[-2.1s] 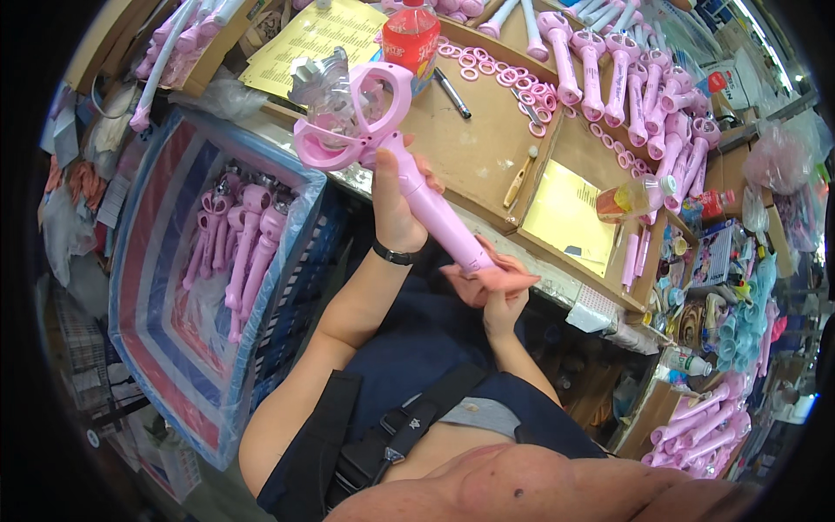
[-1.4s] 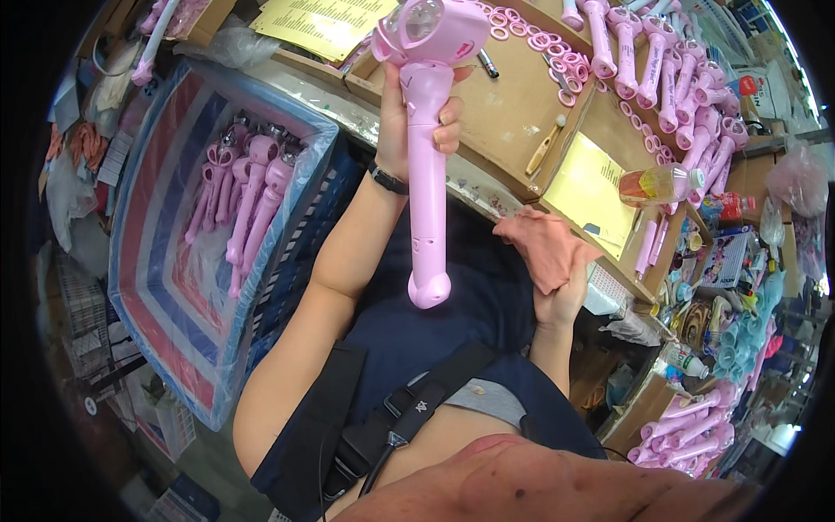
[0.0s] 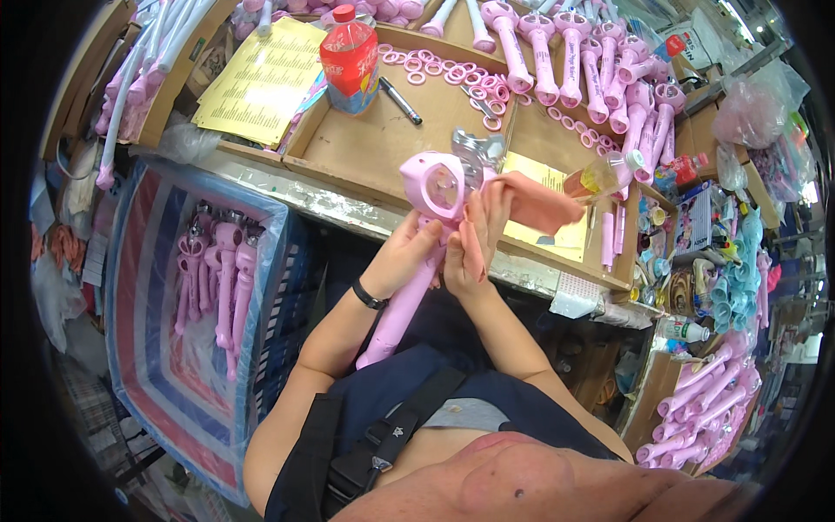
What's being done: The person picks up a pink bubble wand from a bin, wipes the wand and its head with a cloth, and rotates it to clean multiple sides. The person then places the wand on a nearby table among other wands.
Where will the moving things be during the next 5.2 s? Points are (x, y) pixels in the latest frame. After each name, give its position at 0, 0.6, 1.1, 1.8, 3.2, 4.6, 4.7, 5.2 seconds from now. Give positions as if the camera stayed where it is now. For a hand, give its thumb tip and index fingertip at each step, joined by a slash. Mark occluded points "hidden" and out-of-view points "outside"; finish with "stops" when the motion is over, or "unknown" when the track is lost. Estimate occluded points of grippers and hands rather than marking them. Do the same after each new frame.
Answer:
pink bubble wand with silver crown: (432, 244) (440, 251) (439, 255) (437, 252) (443, 259) (441, 260) (450, 256) (450, 261)
salmon cloth: (522, 206) (518, 237) (549, 218) (506, 191) (533, 214) (477, 223) (516, 208) (534, 259)
left hand: (435, 221)/(445, 213) (433, 218)/(452, 221) (439, 224)/(464, 240) (445, 218)/(455, 223) (445, 228)/(459, 230) (467, 269)/(459, 224) (467, 271)/(448, 224) (471, 285)/(456, 235)
right hand: (449, 230)/(467, 196) (524, 220)/(501, 194) (567, 210)/(552, 186) (459, 260)/(470, 217) (486, 221)/(497, 185) (462, 232)/(461, 216) (510, 213)/(504, 197) (540, 256)/(535, 203)

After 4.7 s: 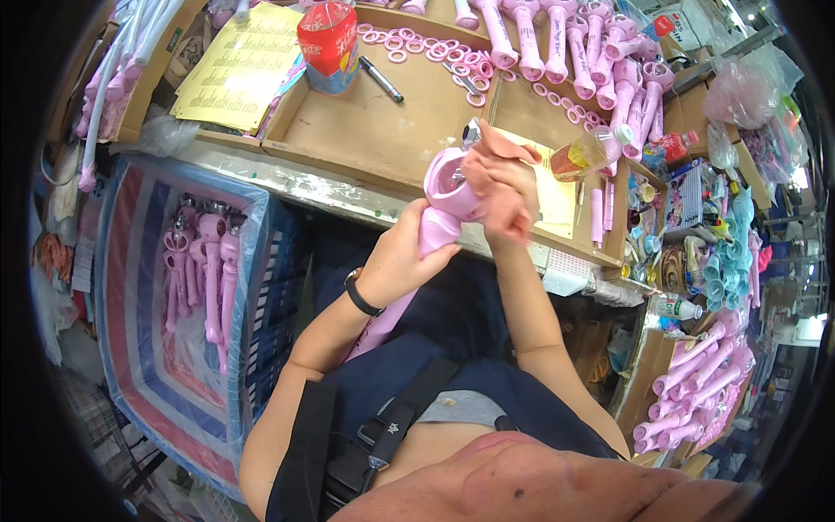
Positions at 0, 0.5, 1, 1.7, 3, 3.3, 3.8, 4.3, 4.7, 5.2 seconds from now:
pink bubble wand with silver crown: (436, 235) (435, 240) (436, 252) (416, 232) (410, 229) (424, 245) (366, 229) (359, 242) (356, 243) (318, 263)
salmon cloth: (502, 183) (523, 235) (402, 181) (512, 209) (485, 233) (518, 226) (481, 211) (461, 197) (441, 215) (410, 236)
left hand: (453, 250)/(432, 202) (458, 264)/(441, 213) (428, 227)/(458, 229) (421, 214)/(440, 212) (429, 215)/(426, 194) (447, 249)/(426, 186) (322, 174)/(396, 172) (312, 186)/(390, 171) (302, 192)/(384, 173) (256, 222)/(344, 196)
right hand: (496, 188)/(490, 171) (529, 231)/(522, 177) (527, 213)/(487, 182) (552, 222)/(531, 182) (516, 230)/(496, 190) (506, 237)/(492, 184) (516, 193)/(489, 174) (469, 187)/(452, 158) (443, 183)/(410, 179) (409, 254)/(396, 244)

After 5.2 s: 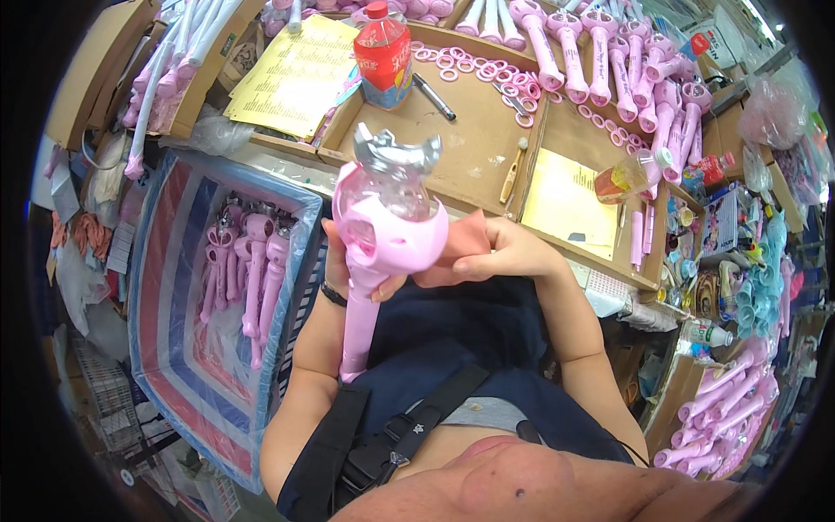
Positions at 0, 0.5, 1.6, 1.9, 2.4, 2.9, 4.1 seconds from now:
pink bubble wand with silver crown: (369, 268) (334, 261) (320, 246) (324, 244) (338, 240) (391, 234) (402, 247)
salmon cloth: (459, 248) (425, 250) (485, 112) (458, 113) (397, 157) (419, 213) (462, 206)
red-labeled plastic bottle: (384, 59) (384, 59) (472, 71) (435, 71) (373, 68) stops
left hand: (312, 224)/(399, 207) (276, 234)/(372, 219) (284, 228)/(333, 213) (295, 227)/(336, 219) (333, 224)/(341, 201) (402, 222)/(391, 194) (400, 228)/(404, 207)
right hand: (458, 265)/(445, 256) (452, 284)/(440, 276) (519, 65)/(506, 60) (493, 23)/(493, 15) (387, 154)/(369, 132) (422, 228)/(425, 229) (451, 231)/(456, 184)

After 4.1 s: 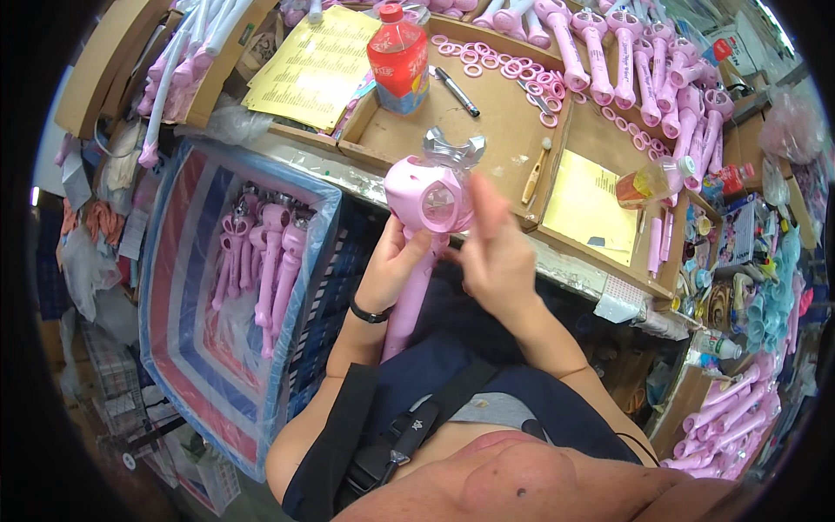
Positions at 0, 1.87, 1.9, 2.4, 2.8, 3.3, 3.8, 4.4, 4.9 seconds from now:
pink bubble wand with silver crown: (423, 245) (331, 234) (330, 235) (344, 196) (366, 194) (393, 198) (423, 198) (436, 201) (444, 198)
salmon cloth: (485, 206) (434, 161) stops
black marker pen: (457, 91) (470, 47) (469, 48) (464, 88) stops
left hand: (422, 226)/(426, 204) (301, 220)/(329, 199) (301, 220)/(329, 198) (303, 182)/(337, 155) (312, 177)/(352, 151) (323, 182)/(389, 147) (359, 178)/(424, 148) (401, 189)/(445, 164) (425, 205)/(461, 182)
right hand: (474, 232)/(481, 184) (491, 62)/(493, 50) (490, 57)/(493, 46) (419, 264)/(419, 212) (423, 322)/(425, 276) (441, 332)/(438, 287) (452, 314)/(465, 276) (451, 322)/(465, 280) (455, 317)/(473, 277)

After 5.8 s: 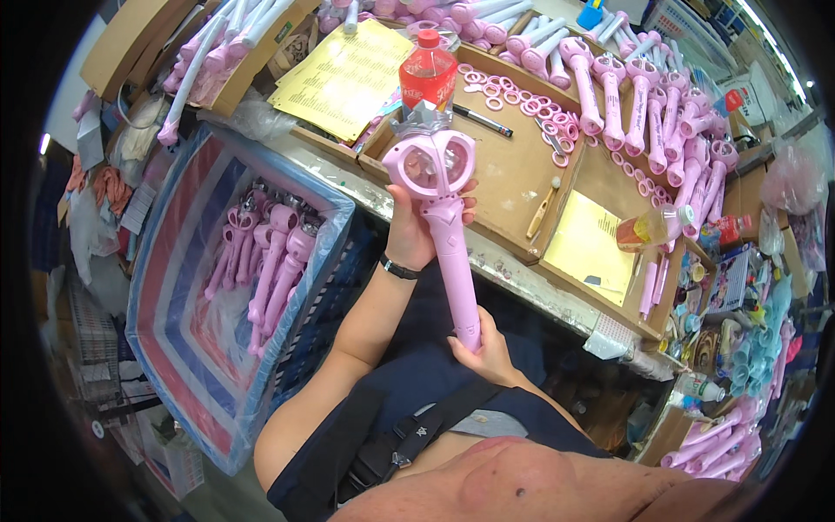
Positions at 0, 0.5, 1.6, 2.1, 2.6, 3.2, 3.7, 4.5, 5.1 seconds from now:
pink bubble wand with silver crown: (445, 222) (426, 221) (452, 225) (439, 228) (466, 246) (465, 252) (462, 249) (455, 244) (479, 239)
small metal blade: hidden hidden hidden hidden (620, 295) (503, 249) (503, 244) (498, 252) hidden
left hand: (383, 187)/(454, 165) (356, 185)/(440, 166) (414, 176)/(446, 166) (405, 171)/(469, 176) (438, 188)/(499, 201) (448, 193)/(486, 212) (451, 200)/(480, 200) (491, 251)/(446, 165) (504, 253)/(462, 176)
right hand: (450, 341)/(468, 305) (438, 350)/(453, 310) (440, 321)/(452, 285) (635, 258)/(643, 264) (609, 292)/(616, 287) (516, 263)/(522, 255) (514, 259)/(522, 251) (505, 261)/(513, 256) (500, 265)/(508, 257)

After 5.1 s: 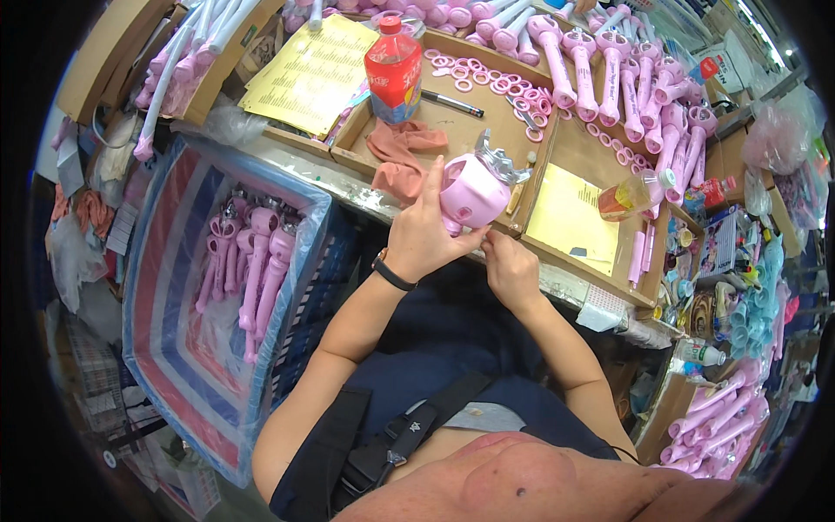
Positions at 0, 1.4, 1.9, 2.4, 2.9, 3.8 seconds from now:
pink bubble wand with silver crown: (457, 219) (425, 212) (424, 213) (435, 223) (434, 223) (442, 252)
left hand: (484, 231)/(434, 157) (444, 202)/(426, 179) (454, 227)/(422, 177) (460, 249)/(416, 180) (465, 248)/(419, 181) (463, 283)/(442, 206)
right hand: (481, 244)/(488, 235) (474, 226)/(477, 214) (476, 229)/(467, 232) (477, 232)/(467, 241) (475, 236)/(470, 241) (468, 277)/(466, 277)

